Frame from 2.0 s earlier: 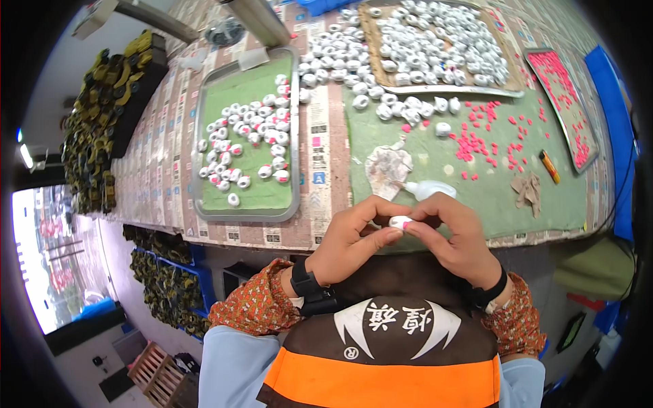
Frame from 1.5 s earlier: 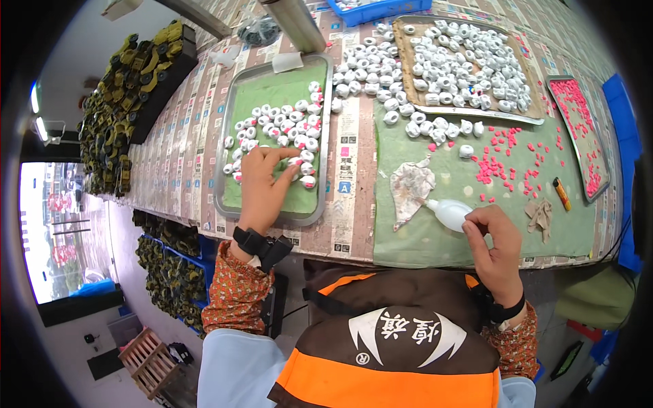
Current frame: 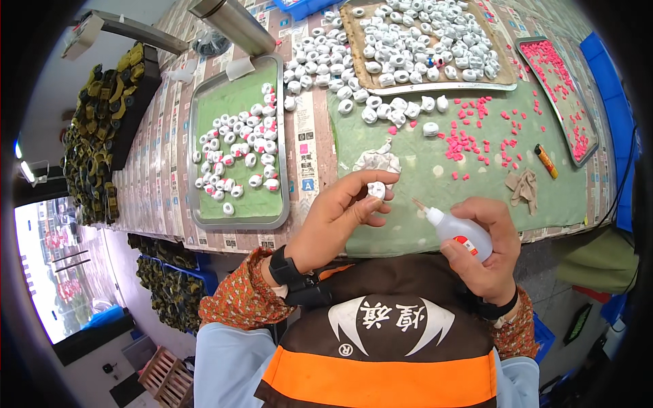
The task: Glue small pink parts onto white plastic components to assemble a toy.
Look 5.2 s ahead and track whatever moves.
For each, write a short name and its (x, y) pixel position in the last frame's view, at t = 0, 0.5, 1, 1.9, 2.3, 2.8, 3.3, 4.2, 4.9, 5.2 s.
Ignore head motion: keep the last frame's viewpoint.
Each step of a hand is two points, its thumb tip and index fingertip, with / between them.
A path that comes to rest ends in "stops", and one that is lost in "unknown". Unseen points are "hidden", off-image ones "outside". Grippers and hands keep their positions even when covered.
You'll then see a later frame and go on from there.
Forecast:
translucent glue bottle: (462, 236) (440, 255) (430, 254) (417, 199) stops
white plastic toy component: (377, 190) (372, 210) (376, 218) (363, 209) (383, 210) (395, 217) (398, 225) (390, 230) (256, 169) hidden
small pink part: hidden hidden hidden hidden hidden (401, 219) (407, 228) (396, 235) (261, 168) hidden
left hand: (378, 199)/(391, 177) (374, 223)/(384, 199) (374, 228)/(388, 206) (360, 216)/(370, 195) (377, 214)/(389, 197) (391, 220)/(404, 207) (395, 235)/(401, 212) (385, 240)/(387, 219) (256, 176)/(253, 165) (310, 145)/(314, 129)
right hand: (445, 243)/(461, 211) (425, 257)/(436, 237) (418, 256)/(424, 235) (473, 188)/(472, 177) (473, 182)/(470, 173) (414, 228)/(410, 219) (413, 230)/(417, 222) (405, 238)/(408, 229) (434, 214)/(439, 208) (438, 217)/(432, 189)

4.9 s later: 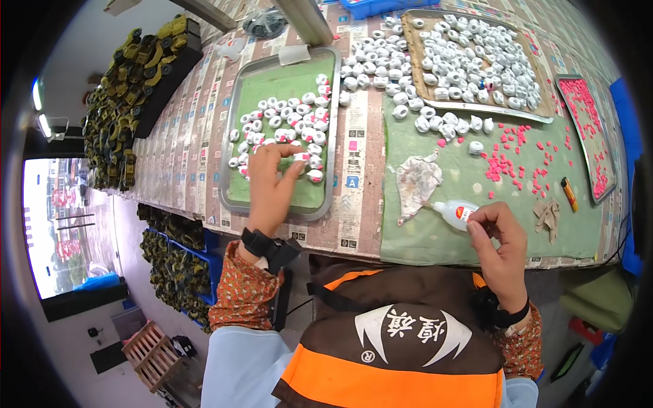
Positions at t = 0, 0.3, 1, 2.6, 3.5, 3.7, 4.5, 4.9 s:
translucent glue bottle: (459, 214) (460, 213) (492, 234) (487, 261) (490, 225) (481, 229) (463, 222) (463, 222)
stained white rag: (418, 183) (418, 183) (418, 183) (418, 183) (439, 195) stops
white plastic toy component: hidden hidden hidden (419, 219) (422, 232) (415, 234) (433, 212) (438, 216)
left hand: (300, 164)/(298, 153) (364, 142)/(371, 128) (448, 149)/(453, 139) (418, 230)/(427, 212) (418, 241)/(426, 224) (412, 243)/(421, 226) (430, 222)/(440, 203) (436, 225)/(443, 205)
right hand: (471, 228)/(476, 223) (473, 232)/(472, 204) (485, 245)/(488, 216) (459, 264)/(471, 250) (479, 230)/(484, 212) (469, 236)/(472, 219) (493, 194)/(496, 188) (462, 231)/(463, 220)

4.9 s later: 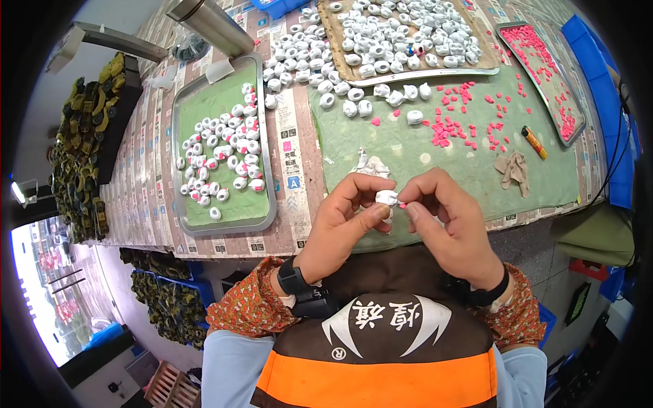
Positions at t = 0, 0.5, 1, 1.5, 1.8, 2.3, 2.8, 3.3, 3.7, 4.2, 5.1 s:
translucent glue bottle: (398, 203) (398, 203) (398, 203) (398, 203) (398, 203) (398, 203) (409, 209) (434, 194) (461, 195) (471, 218) (428, 250)
white plastic toy component: (386, 198) (390, 211) (389, 213) (389, 218) (388, 219) (263, 186) hidden hidden hidden hidden hidden
white plastic toy component: hidden hidden hidden hidden hidden hidden hidden (392, 123) (397, 117) (368, 165) (368, 212)
small pink part: (402, 205) (399, 216) (397, 216) (397, 219) (396, 218) (268, 184) hidden hidden hidden hidden hidden
left hand: (385, 208)/(390, 185) (389, 222)/(392, 197) (389, 224)/(390, 201) (387, 229)/(392, 205) (385, 228)/(391, 204) (268, 194)/(265, 178) (344, 132)/(340, 116) (358, 120)/(360, 108) (395, 125)/(391, 108) (368, 153)/(386, 152) (371, 224)/(363, 200)
right hand: (414, 208)/(411, 197) (408, 209)/(415, 196) (406, 213)/(412, 202) (402, 220)/(406, 212) (398, 218)/(403, 209) (436, 197)/(439, 188) (426, 214)/(416, 182) (442, 208)/(432, 175) (453, 205)/(454, 175) (451, 228)/(470, 192) (413, 256)/(424, 231)

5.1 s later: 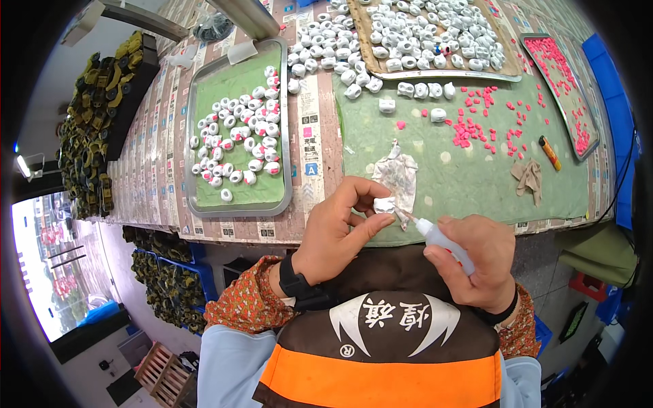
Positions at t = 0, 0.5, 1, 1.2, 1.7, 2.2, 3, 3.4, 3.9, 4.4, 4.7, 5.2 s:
translucent glue bottle: (447, 246) (469, 220) (444, 193) (444, 193) (444, 193) (444, 193) (444, 193) (444, 193) (444, 193) (444, 193) (444, 193) (436, 195)
white plastic toy component: (385, 205) (378, 205) (377, 197) (390, 197) (391, 193) (398, 193) (403, 209) (402, 211) (396, 213) (292, 169) (286, 175) (277, 186)
small pink part: hidden hidden hidden hidden hidden (421, 198) (409, 211) (410, 208) (403, 213) (298, 167) (292, 175) (282, 188)
left hand: (387, 218)/(381, 193) (377, 217)/(380, 194) (378, 208)/(386, 184) (388, 209)/(399, 184) (389, 204)/(396, 181) (402, 207)/(396, 181) (401, 219)/(405, 196) (402, 219)/(407, 199) (395, 224)/(397, 202) (295, 181)/(292, 163) (297, 164)/(293, 144) (393, 115)/(382, 105)
right hand: (428, 253)/(443, 228) (451, 225)/(463, 201) (472, 172)/(475, 162) (472, 150)/(475, 144) (471, 149)/(471, 142) (426, 199)/(423, 188) (415, 209)/(416, 197) (413, 207)/(415, 199) (406, 214)/(407, 204) (429, 206)/(425, 201) (457, 196)/(461, 181) (446, 207)/(438, 173)

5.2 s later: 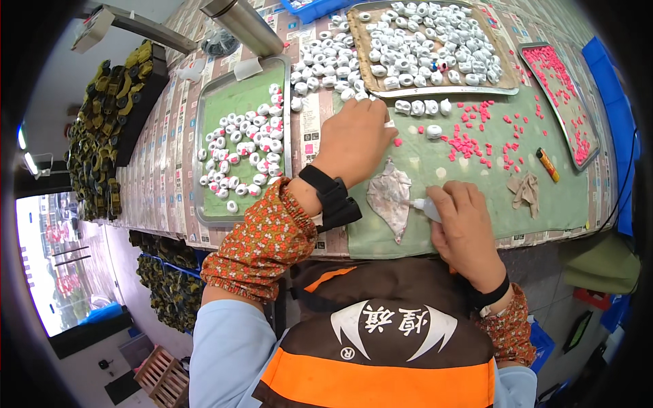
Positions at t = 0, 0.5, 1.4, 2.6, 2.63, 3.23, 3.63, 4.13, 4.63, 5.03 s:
translucent glue bottle: (432, 209) (475, 239) (469, 240) (437, 211) stops
white plastic toy component: (390, 123) (398, 184) (384, 215) (391, 215) (390, 214) (394, 208) (391, 220) (394, 231) (360, 214) (274, 196)
small pink part: (284, 201) (275, 212) stops
small pink part: hidden hidden hidden hidden hidden (423, 214) (402, 223) (401, 233) (368, 215) (276, 194)
left hand: (391, 132)/(381, 122) (400, 197)/(398, 174) (386, 227)/(389, 208) (387, 224)/(399, 200) (387, 225)/(398, 201) (394, 221)/(394, 196) (398, 231)/(394, 206) (398, 243)/(396, 220) (365, 225)/(361, 204) (289, 192)/(282, 174)
right hand: (442, 221)/(434, 189) (453, 244)/(474, 213) (452, 238)/(464, 220) (475, 161)/(472, 152) (474, 161)/(472, 153) (429, 214)/(427, 204) (410, 224)/(410, 214) (406, 231)/(408, 219) (405, 222)/(407, 215) (445, 214)/(449, 203)

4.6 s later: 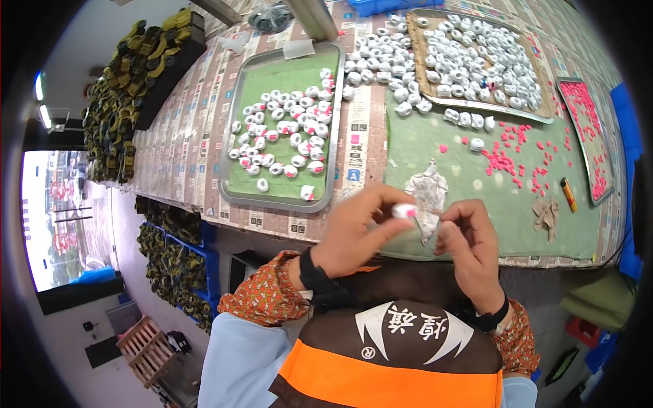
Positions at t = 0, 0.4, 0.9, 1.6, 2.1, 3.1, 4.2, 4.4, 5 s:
translucent glue bottle: (471, 220) (471, 220) (450, 219) (478, 218) (505, 225) (480, 266) (471, 207) stops
white plastic toy component: (403, 211) (313, 181) hidden hidden hidden hidden hidden hidden hidden
white plastic toy component: hidden hidden hidden hidden (423, 147) (424, 218) (408, 207) (414, 210) (415, 207)
small pink part: (410, 213) (316, 179) hidden hidden hidden hidden hidden hidden hidden
left hand: (404, 223)/(403, 201) (329, 180)/(325, 160) (422, 106)/(423, 100) (422, 134)/(427, 120) (424, 156)/(424, 139) (427, 231)/(431, 211) (408, 218)/(418, 199) stops
right hand: (444, 225)/(446, 218) (479, 223)/(484, 213) (463, 233)/(456, 203) (484, 234)/(480, 198) (493, 232)/(503, 202) (463, 267)/(478, 247) (509, 186)/(511, 180) (506, 169)/(511, 166) (486, 192)/(488, 184)

